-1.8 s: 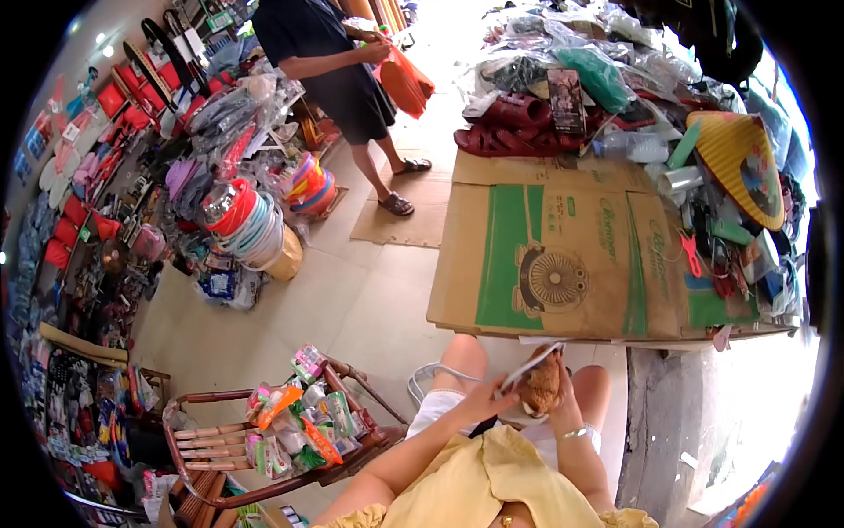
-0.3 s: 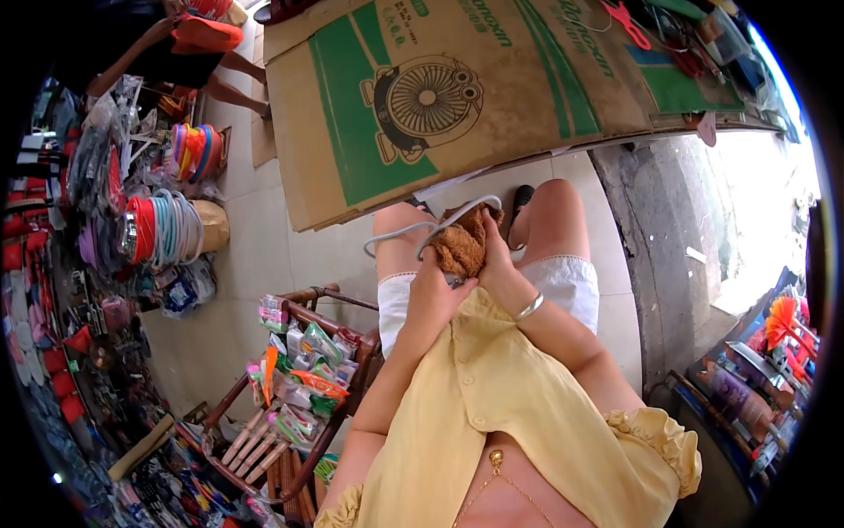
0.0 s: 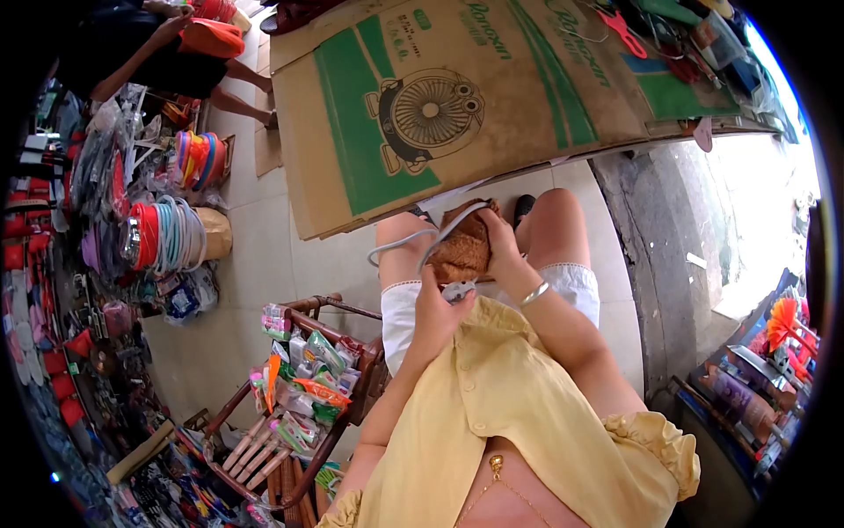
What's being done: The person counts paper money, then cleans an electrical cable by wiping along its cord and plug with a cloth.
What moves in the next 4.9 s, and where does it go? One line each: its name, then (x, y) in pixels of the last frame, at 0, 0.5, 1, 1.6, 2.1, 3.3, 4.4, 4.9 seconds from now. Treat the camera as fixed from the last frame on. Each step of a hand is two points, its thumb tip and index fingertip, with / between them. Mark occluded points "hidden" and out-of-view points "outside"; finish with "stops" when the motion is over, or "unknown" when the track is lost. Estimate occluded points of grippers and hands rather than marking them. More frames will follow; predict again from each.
brown cleaning cloth: (462, 248) (457, 245) (464, 285) (464, 258) (507, 245) (478, 286) (388, 359) (427, 298)
grey extension cable with plug and white socket: (438, 235) (415, 247) (375, 257) (380, 252) (492, 254) (488, 215) (501, 278) (494, 265)
left hand: (475, 292)/(446, 265) (463, 303)/(441, 280) (466, 272)/(444, 223) (446, 265)/(442, 223) (501, 259)/(494, 252) (486, 237)/(478, 237) (394, 321)/(389, 320) (437, 258)/(428, 260)
right hand: (479, 210)/(465, 211) (450, 219)/(456, 205) (436, 264)/(429, 248) (513, 205)/(500, 204) (522, 214)/(531, 192) (508, 172)/(487, 189) (609, 165)/(606, 172) (470, 236)/(446, 258)

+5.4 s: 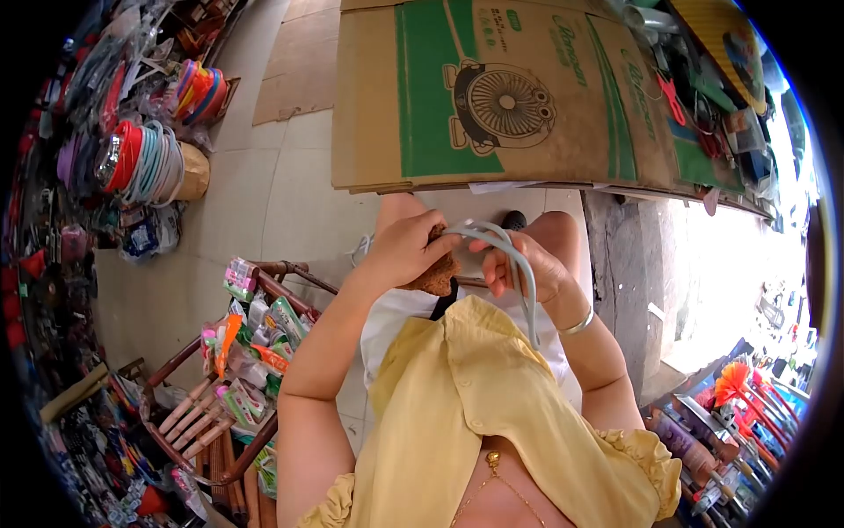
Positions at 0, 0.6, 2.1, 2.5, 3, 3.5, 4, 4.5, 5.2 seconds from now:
brown cleaning cloth: (431, 273) (426, 291) (473, 281) (474, 277) (473, 259) (429, 213) (458, 240) (469, 249) (421, 227)
grey extension cable with plug and white socket: (508, 253) (522, 258) (535, 265) (527, 263) (523, 262) (512, 259) (512, 253) stops
left hand: (457, 240)/(439, 236) (453, 241)/(453, 254) (476, 263)/(478, 250) (483, 262)/(483, 250) (472, 248)/(466, 235) (435, 248)/(432, 236) (488, 300)/(485, 292) (499, 297)/(497, 291) (388, 242)/(397, 237)
right hand: (525, 234)/(477, 243) (510, 235)/(489, 235) (532, 224)/(520, 232) (520, 216)/(511, 226) (526, 214)/(488, 207) (520, 207)/(487, 206) (516, 202)/(489, 204) (516, 191)/(497, 198) (509, 209)/(494, 214)

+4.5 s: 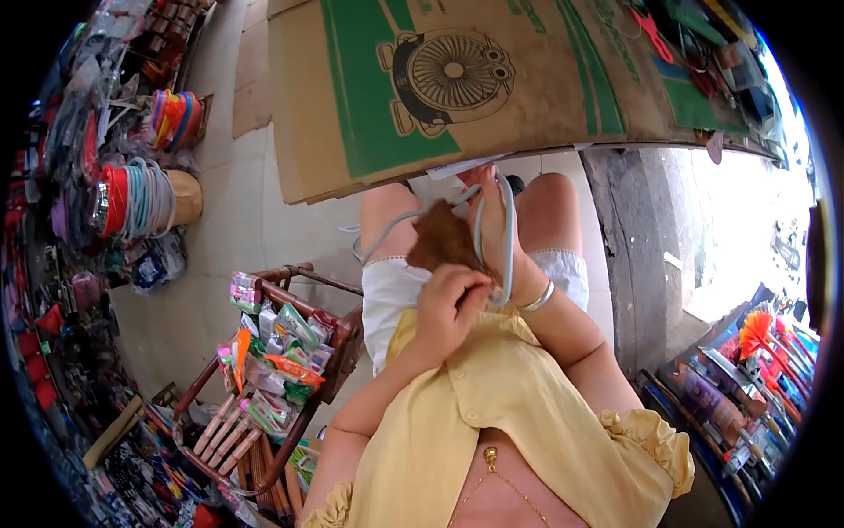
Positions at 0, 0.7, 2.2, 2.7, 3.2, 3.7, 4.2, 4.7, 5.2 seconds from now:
brown cleaning cloth: (443, 239) (382, 228) (432, 224) (450, 257) (362, 253) (317, 263) (383, 276) (365, 236) (271, 256)
grey extension cable with plug and white socket: (493, 231) (492, 234) (485, 252) (488, 253) (577, 245) (609, 243) (425, 226) (445, 303) (538, 295)
left hand: (483, 286)/(479, 280) (349, 250)/(360, 242) (423, 233)/(426, 212) (460, 267)/(449, 239) (371, 270)/(349, 264) (317, 266)/(302, 269) (377, 281)/(363, 270) (362, 249)/(348, 245) (284, 259)/(279, 266)
right hand: (487, 166)/(468, 177) (482, 186)/(468, 194) (471, 211)/(458, 225) (474, 202)/(464, 227) (585, 172)/(572, 204) (640, 181)/(624, 191) (432, 259)/(412, 219) (418, 283)/(412, 271) (539, 295)/(526, 282)

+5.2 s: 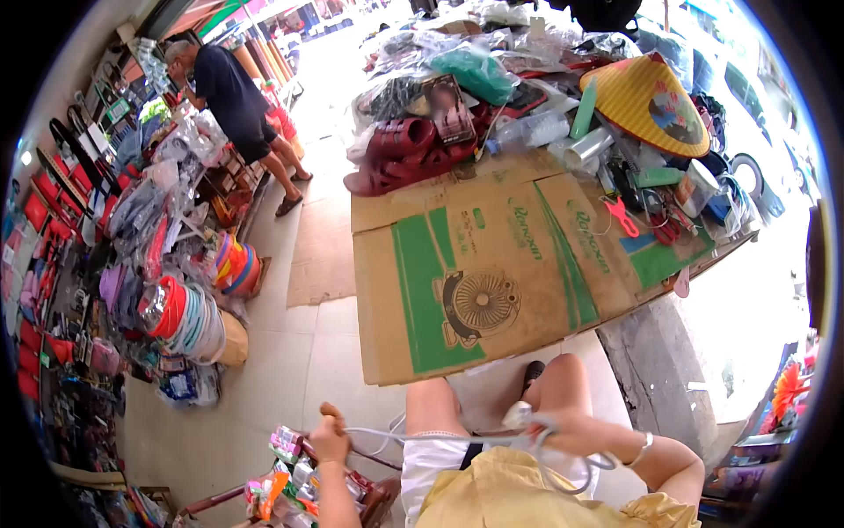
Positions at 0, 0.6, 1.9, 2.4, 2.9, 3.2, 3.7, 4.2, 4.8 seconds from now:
brown cleaning cloth: (328, 417) (415, 429) (407, 415) (405, 412) (359, 423) (346, 429) (445, 449) (441, 435) (367, 423)
grey extension cable with plug and white socket: (547, 446) (514, 446) (458, 459) (468, 454) (535, 453) (591, 412) (483, 434) (501, 428) (597, 404)
left hand: (339, 422)/(335, 427) (413, 434)/(401, 434) (405, 424)/(399, 414) (405, 416)/(397, 412) (364, 426)/(357, 428) (347, 429)/(341, 431) (451, 448)/(447, 443) (446, 445)/(440, 437) (363, 426)/(358, 428)
right hand: (541, 440)/(532, 433) (496, 453)/(497, 455) (431, 461)/(440, 453) (430, 433)/(423, 431) (496, 447)/(494, 446) (569, 409)/(580, 417) (451, 437)/(447, 415) (489, 402)/(474, 393) (601, 372)/(596, 390)

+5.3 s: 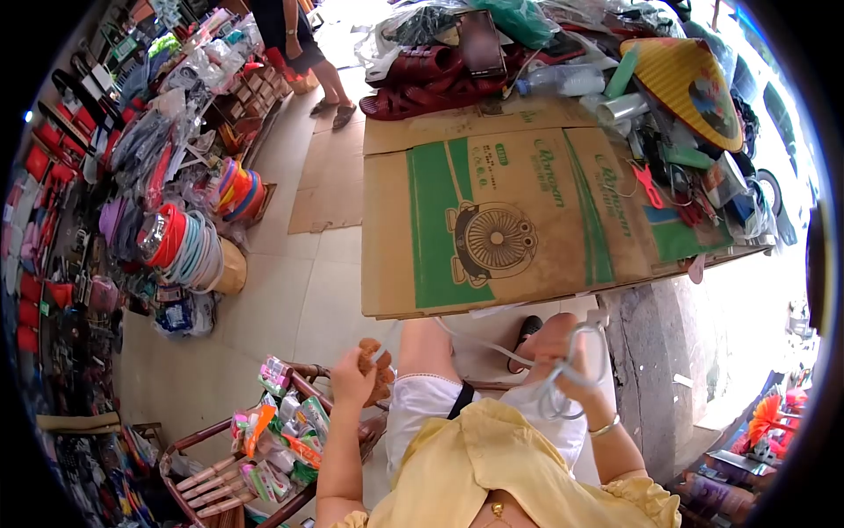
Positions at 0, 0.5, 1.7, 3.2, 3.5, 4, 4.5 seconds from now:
brown cleaning cloth: (374, 368) (423, 366) (355, 350) (428, 385) (379, 367) (326, 385) (417, 353)
grey extension cable with plug and white socket: (570, 367) (457, 385) (543, 398) (524, 389) stops
left hand: (370, 359)/(360, 351) (426, 381)/(422, 374) (359, 363)/(345, 351) (422, 402)/(413, 379) (341, 367)/(346, 363) (283, 394)/(295, 377) (408, 366)/(400, 350)
right hand: (545, 367)/(547, 343) (465, 396)/(459, 380) (537, 374)/(537, 365) (537, 354)/(535, 376) (532, 355)/(532, 376) (524, 366)/(529, 379) (537, 350)/(537, 371)

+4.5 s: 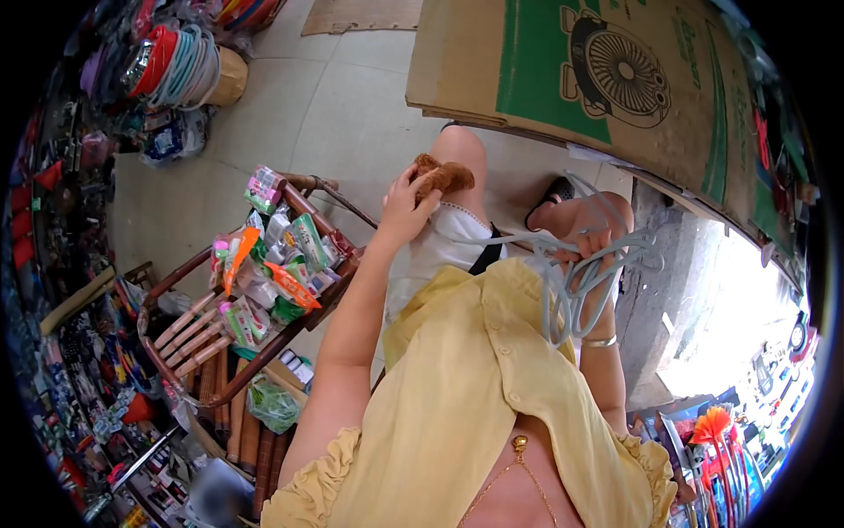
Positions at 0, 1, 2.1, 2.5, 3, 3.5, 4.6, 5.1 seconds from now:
brown cleaning cloth: (442, 178) (321, 171) (526, 10) stops
grey extension cable with plug and white socket: (580, 271) (678, 310) (751, 348) (726, 321) (714, 316) (702, 314) (683, 296) (678, 303)
left hand: (436, 194)/(429, 171) (290, 160)/(297, 150) (649, 232)/(664, 221) (627, 222)/(634, 216) (613, 210)/(617, 212) (605, 207)/(599, 218) (573, 188)/(573, 193) (381, 160)/(395, 162)
right hand: (612, 233)/(601, 257) (719, 259)/(701, 284) (769, 307)/(763, 309) (740, 281)/(733, 283) (726, 278)/(721, 280) (716, 281)/(709, 279) (703, 265)/(686, 244) (678, 277)/(683, 268)

